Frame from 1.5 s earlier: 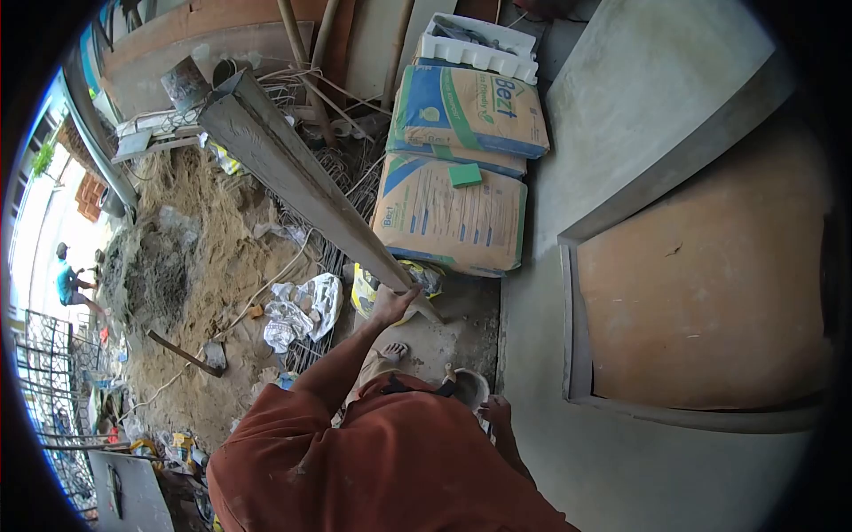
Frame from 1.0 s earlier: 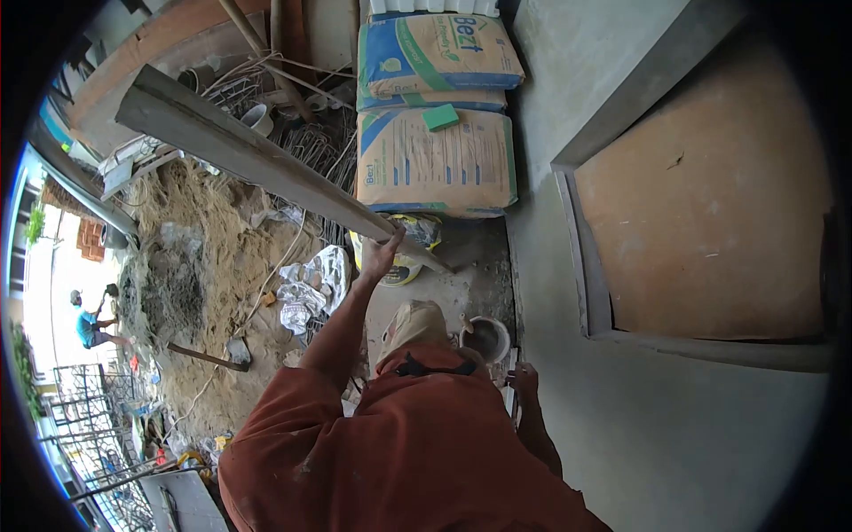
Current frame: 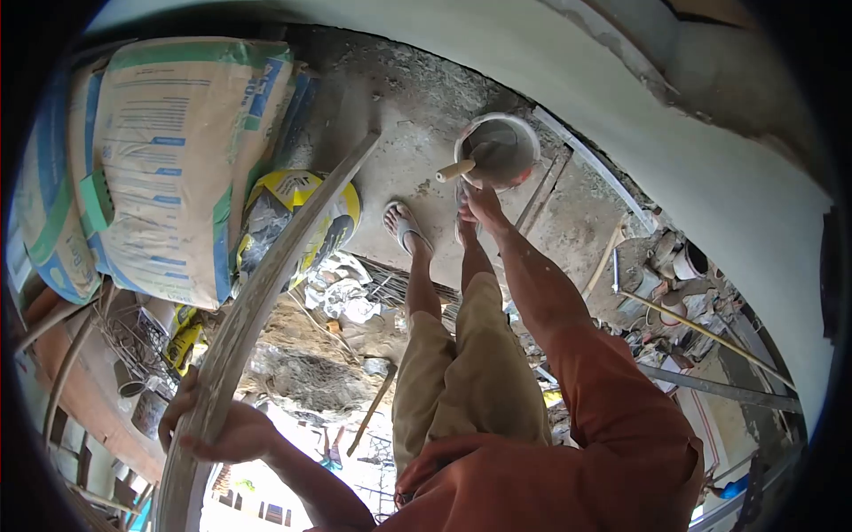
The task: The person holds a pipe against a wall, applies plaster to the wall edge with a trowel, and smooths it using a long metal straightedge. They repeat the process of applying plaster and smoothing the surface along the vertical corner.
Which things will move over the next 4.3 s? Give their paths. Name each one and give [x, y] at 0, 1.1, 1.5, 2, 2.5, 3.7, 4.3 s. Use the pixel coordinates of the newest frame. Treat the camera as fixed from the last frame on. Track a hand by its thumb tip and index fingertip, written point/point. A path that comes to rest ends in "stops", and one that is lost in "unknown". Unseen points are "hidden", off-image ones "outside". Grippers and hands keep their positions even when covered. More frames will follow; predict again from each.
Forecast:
long metal straightedge: [246, 319] [290, 244] [297, 281] outside [702, 500] outside [681, 525]
pointed trowel with wooden handle: [474, 161] [476, 158] [499, 200] [534, 335] [494, 426] [637, 492] [610, 437]
left hand: [176, 440]/[177, 402] [161, 443]/[156, 401] [161, 413]/[170, 367] outside [661, 486]/[687, 472] outside/[705, 529] outside/[700, 521]
right hand: [465, 180]/[468, 181] [459, 153]/[459, 159] [499, 227]/[492, 227] [508, 355]/[511, 351] [497, 423]/[488, 416] [605, 514]/[606, 500] [595, 447]/[590, 437]

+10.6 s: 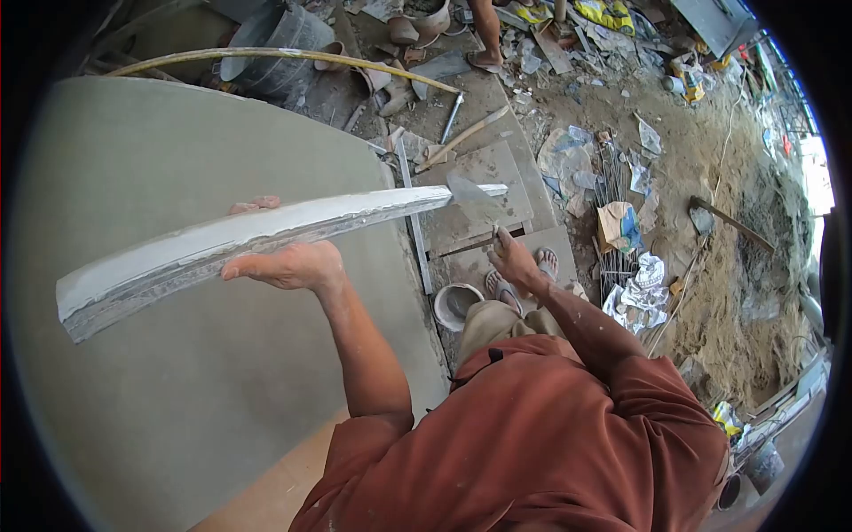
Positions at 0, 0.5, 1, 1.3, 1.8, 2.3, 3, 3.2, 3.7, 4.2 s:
long metal straightedge: [280, 229] [262, 215] [254, 182] [251, 178] [256, 166] [277, 130] [255, 140] [264, 139] [213, 95] [271, 128]
pointed trowel with wooden handle: [481, 207] [440, 194] [374, 180] [410, 187] [393, 185] [429, 165] [523, 122] [520, 211] [306, 108] [407, 143]
left hand: [219, 278]/[227, 206] [236, 247]/[219, 189] [254, 225]/[252, 166] [255, 212]/[264, 155] [272, 189]/[265, 146] [281, 161]/[264, 114] [246, 133]/[253, 103] [234, 142]/[227, 123] [259, 137]/[298, 99] [247, 156]/[248, 133]
right hand: [493, 251]/[499, 229] [466, 251]/[471, 225] [430, 262]/[430, 221] [435, 266]/[434, 218] [424, 253]/[424, 209] [453, 229]/[455, 184] [514, 184]/[527, 164] [508, 227]/[519, 216] [358, 227]/[375, 174] [437, 215]/[450, 189]

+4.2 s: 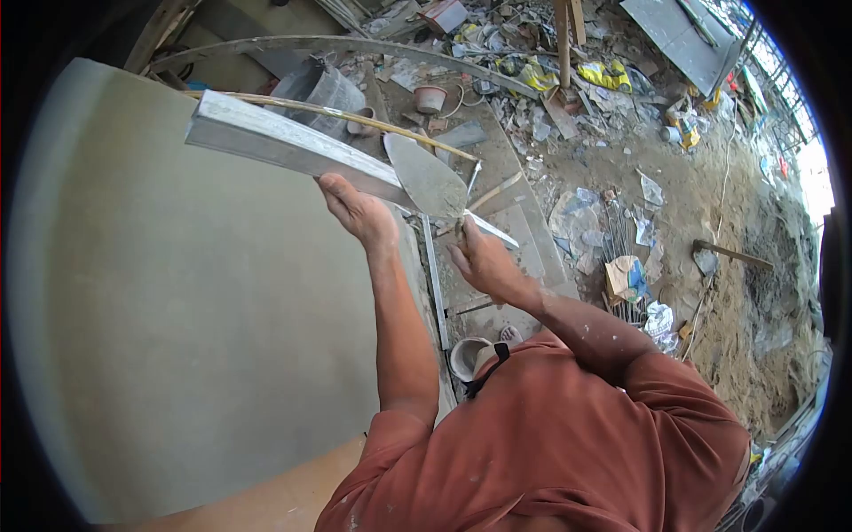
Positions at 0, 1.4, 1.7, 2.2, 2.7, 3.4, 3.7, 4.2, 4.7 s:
long metal straightedge: [339, 162] [335, 193] [339, 201] [349, 243] [367, 247] [365, 259] [364, 253] [356, 258] [345, 263]
pointed trowel with wooden handle: [437, 189] [460, 227] [439, 209] [504, 258] [493, 260] [449, 275] [454, 275] [478, 273] [473, 281]
left hand: [323, 177]/[317, 165] [316, 208]/[317, 180] [324, 214]/[322, 195] [293, 255]/[298, 220] [288, 269]/[292, 234] [276, 287]/[287, 252] [272, 285]/[284, 255] [269, 288]/[284, 260] [265, 295]/[284, 261]
right hand: [459, 247]/[469, 227] [468, 273]/[478, 252] [469, 268]/[476, 244] [517, 294]/[525, 281] [499, 297]/[507, 283] [487, 306]/[490, 293] [493, 300]/[494, 291] [494, 310]/[497, 297] [495, 313]/[500, 298]

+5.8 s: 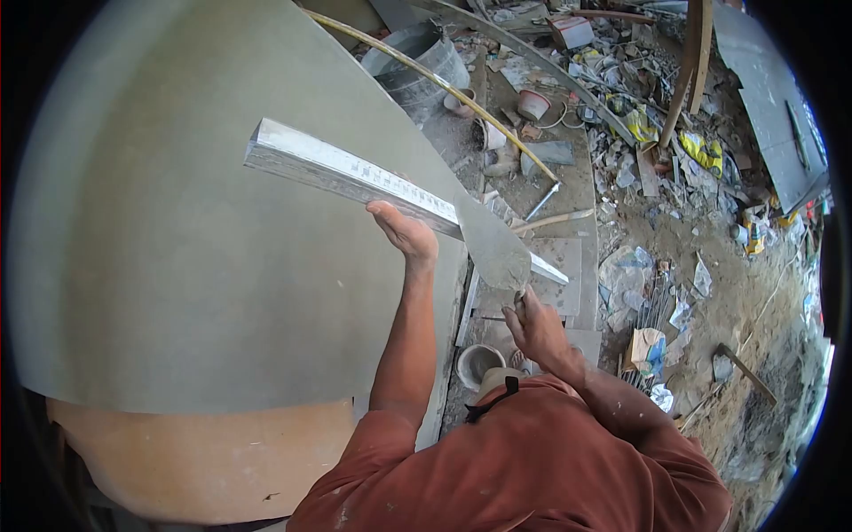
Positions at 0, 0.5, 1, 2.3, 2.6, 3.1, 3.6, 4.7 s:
long metal straightedge: [393, 193] [376, 164] [365, 142] [427, 181] [444, 203] [439, 185] [430, 167] [447, 179]
pointed trowel with wooden handle: [499, 257] [449, 203] [436, 173] [518, 241] [535, 251] [515, 237] [497, 209] [537, 264]
left hand: [370, 205]/[374, 171] [414, 206]/[393, 179] [424, 193]/[434, 161] [392, 172]/[374, 144] [386, 182]/[368, 153] [420, 187]/[378, 156] [430, 179]/[386, 149] [412, 167]/[397, 148]
right hand: [502, 305]/[512, 285] [464, 268]/[479, 239] [453, 256]/[463, 223] [525, 294]/[537, 281] [545, 297]/[552, 287] [523, 295]/[533, 279] [509, 279]/[519, 253] [530, 308]/[545, 291]

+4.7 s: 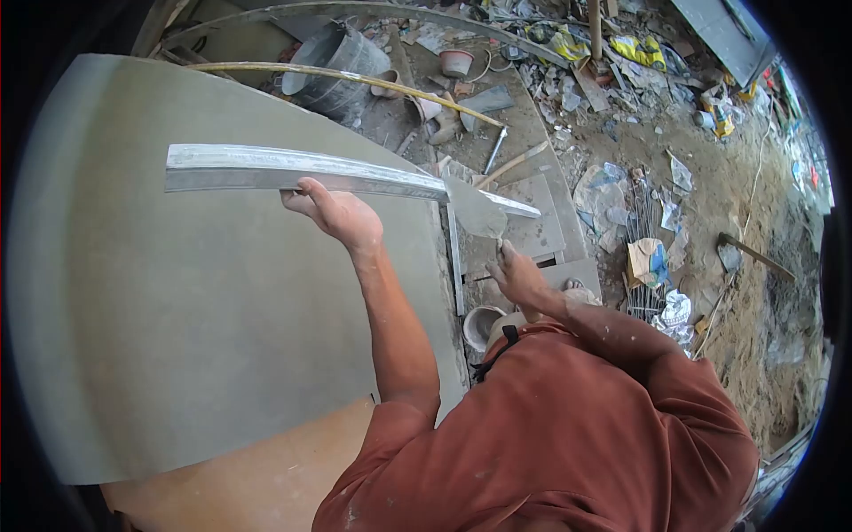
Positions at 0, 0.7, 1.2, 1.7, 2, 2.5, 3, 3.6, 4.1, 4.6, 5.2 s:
long metal straightedge: [339, 176] [339, 179] [354, 214] [407, 215] [441, 235] [459, 238] [459, 276] [343, 291] [294, 393] [368, 511] [459, 495]
pointed trowel with wooden handle: [481, 215] [252, 187] [486, 220] [503, 232] [490, 239] [483, 240] [554, 224] [608, 284] [530, 213] [448, 258] [469, 230]
left hand: [298, 180]/[290, 167] [273, 235]/[287, 179] [303, 199]/[285, 196] [333, 227]/[345, 211] [327, 252]/[341, 255] [357, 245]/[358, 259] [328, 283]/[322, 265] [418, 242]/[411, 239] [349, 392]/[354, 360] [379, 503]/[380, 470] [456, 530]/[447, 510]
right hand: [488, 261]/[499, 239] [318, 249]/[327, 218] [501, 257]/[510, 251] [507, 251]/[507, 263] [510, 254]/[521, 263] [505, 253]/[514, 263] [556, 236]/[556, 246] [608, 310]/[612, 310] [544, 255]/[544, 250] [479, 290]/[469, 275] [469, 227]/[484, 231]

